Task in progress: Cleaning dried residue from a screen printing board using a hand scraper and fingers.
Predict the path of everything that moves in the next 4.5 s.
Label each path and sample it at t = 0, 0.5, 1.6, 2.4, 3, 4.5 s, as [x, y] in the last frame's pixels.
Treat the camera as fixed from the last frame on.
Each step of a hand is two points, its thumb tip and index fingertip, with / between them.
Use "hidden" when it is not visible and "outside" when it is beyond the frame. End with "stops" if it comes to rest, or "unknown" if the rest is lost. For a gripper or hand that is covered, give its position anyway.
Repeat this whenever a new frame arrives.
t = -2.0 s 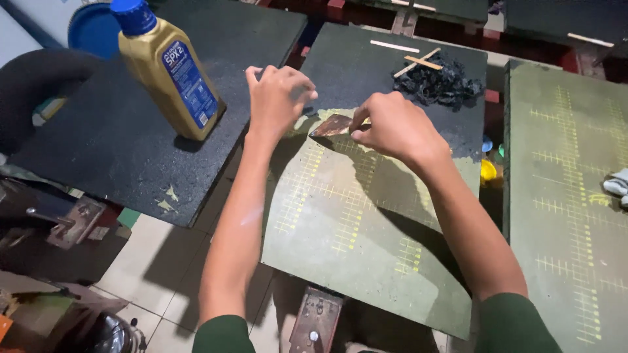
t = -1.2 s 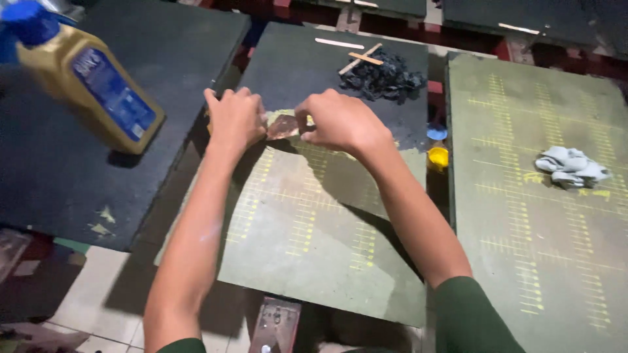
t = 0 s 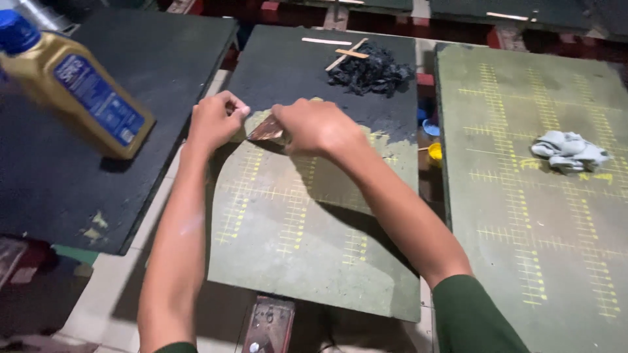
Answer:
rusty metal hand scraper: [269, 130] [269, 130] [261, 122] [265, 127] [259, 124] [254, 125]
right hand: [291, 147]/[285, 127] [294, 147]/[287, 133] [279, 151]/[276, 137] [293, 143]/[292, 137] [279, 154]/[279, 149] [282, 146]/[277, 149]

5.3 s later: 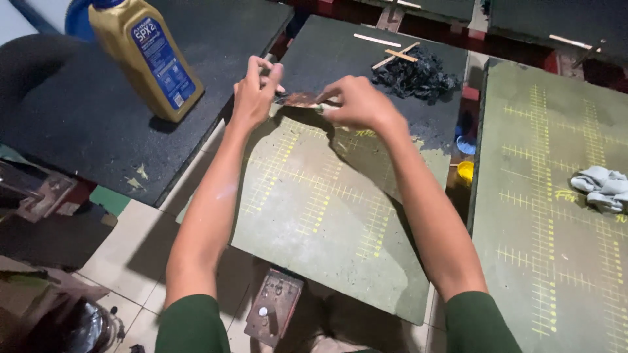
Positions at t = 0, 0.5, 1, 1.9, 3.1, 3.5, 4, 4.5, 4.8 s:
rusty metal hand scraper: [302, 101] [326, 74] [316, 103] [298, 109] [300, 108] [303, 102] [315, 97] [317, 99] [319, 101]
left hand: [277, 66]/[272, 74] [293, 94]/[289, 95] [294, 97]/[277, 87] [288, 87]/[279, 91] unknown
right hand: [329, 114]/[317, 105] [345, 94]/[338, 80] [344, 114]/[331, 104] [323, 125]/[320, 128] [319, 124]/[309, 113] [329, 110]/[318, 107] [338, 107]/[333, 103] [341, 108]/[335, 104] [343, 112]/[336, 105]

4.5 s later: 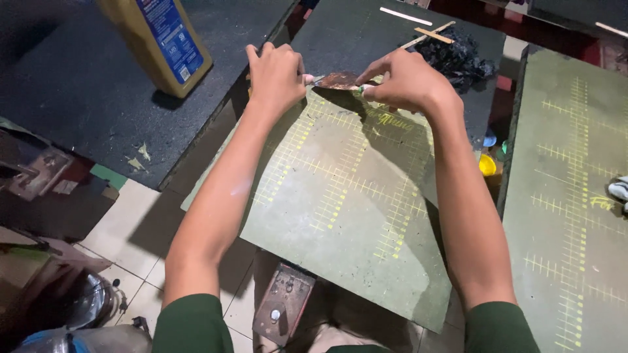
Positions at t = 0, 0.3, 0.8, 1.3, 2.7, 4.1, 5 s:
rusty metal hand scraper: [339, 81] [341, 83] [342, 83] [334, 89] [326, 90] [313, 86] [313, 84]
left hand: [310, 79]/[298, 79] [307, 74]/[294, 70] [302, 69]/[295, 77] [303, 64]/[298, 71] [300, 78]/[298, 67] [298, 70]/[300, 71] [299, 65]/[303, 67]
right hand: [366, 93]/[359, 88] [368, 97]/[360, 88] [364, 95]/[358, 86] [349, 123]/[359, 84] [350, 98]/[355, 84] [330, 98]/[334, 100] [332, 97]/[336, 104]

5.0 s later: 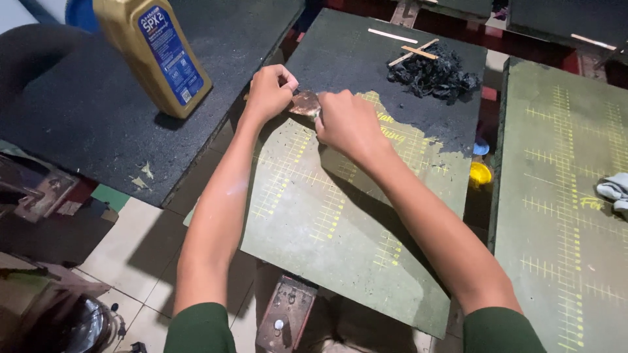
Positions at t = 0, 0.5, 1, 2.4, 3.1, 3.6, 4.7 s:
left hand: [292, 86]/[296, 88] [293, 88]/[296, 87] [292, 87]/[294, 87] [292, 86]/[294, 88] [291, 83]/[279, 56] [281, 87]/[283, 71] [282, 75]/[273, 57]
right hand: [325, 116]/[329, 122] [335, 112]/[341, 121] [338, 112]/[343, 123] [327, 120]/[333, 129] [329, 114]/[338, 116] [330, 116]/[342, 121] [325, 122]/[334, 130]

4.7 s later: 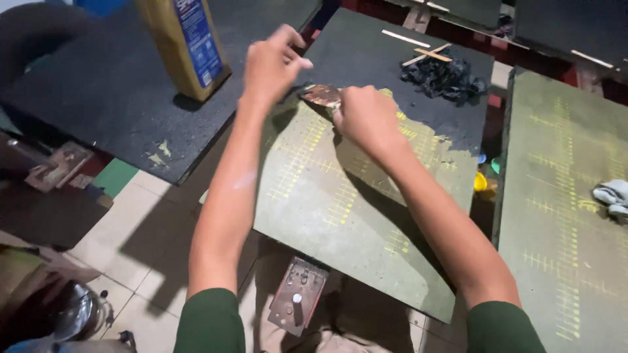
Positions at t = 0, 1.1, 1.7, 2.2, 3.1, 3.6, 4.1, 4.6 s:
rusty metal hand scraper: [323, 96] [323, 97] [324, 96] [324, 92] [374, 48] [340, 89] [324, 91] [319, 73]
left hand: [307, 63]/[301, 44] [305, 78]/[298, 88] [305, 78]/[300, 90] [308, 77]/[301, 86] [306, 69]/[303, 77] [309, 69]/[304, 77] [310, 69]/[307, 78] [289, 62]/[296, 58]
right hand: [345, 110]/[354, 118] [337, 112]/[346, 118] [336, 113]/[349, 118] [336, 109]/[348, 113] [377, 78]/[389, 61] [360, 103]/[366, 89] [345, 110]/[349, 122] [326, 104]/[338, 93]

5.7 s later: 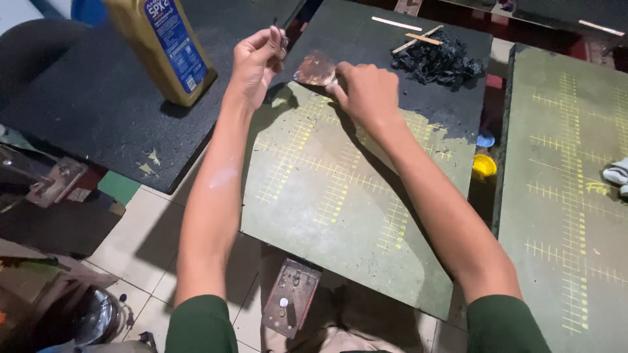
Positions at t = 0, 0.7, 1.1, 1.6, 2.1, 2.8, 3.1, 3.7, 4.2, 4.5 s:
rusty metal hand scraper: [317, 72] [323, 75] [331, 80] [329, 86] [340, 80] stops
small scrap of dark dried residue: [277, 26] [307, 58] [324, 62] [325, 69] [348, 46] [344, 60] [337, 61] [346, 62] [338, 67] [340, 67]
left hand: [278, 30]/[285, 37] [308, 58]/[314, 44] [324, 65]/[319, 41] [321, 64]/[332, 48] [339, 70]/[343, 42] [340, 69]/[338, 64] [332, 62]/[333, 64] [340, 70]/[344, 59] [333, 70]/[336, 66] [335, 68]/[336, 67]
right hand: [327, 86]/[346, 82] [333, 74]/[335, 51] [330, 72]/[326, 53] [337, 73]/[329, 67] [346, 46]/[348, 63] [342, 57]/[343, 74] [339, 65]/[334, 69] [344, 62]/[344, 67] [345, 68]/[339, 72] [340, 69]/[341, 74]

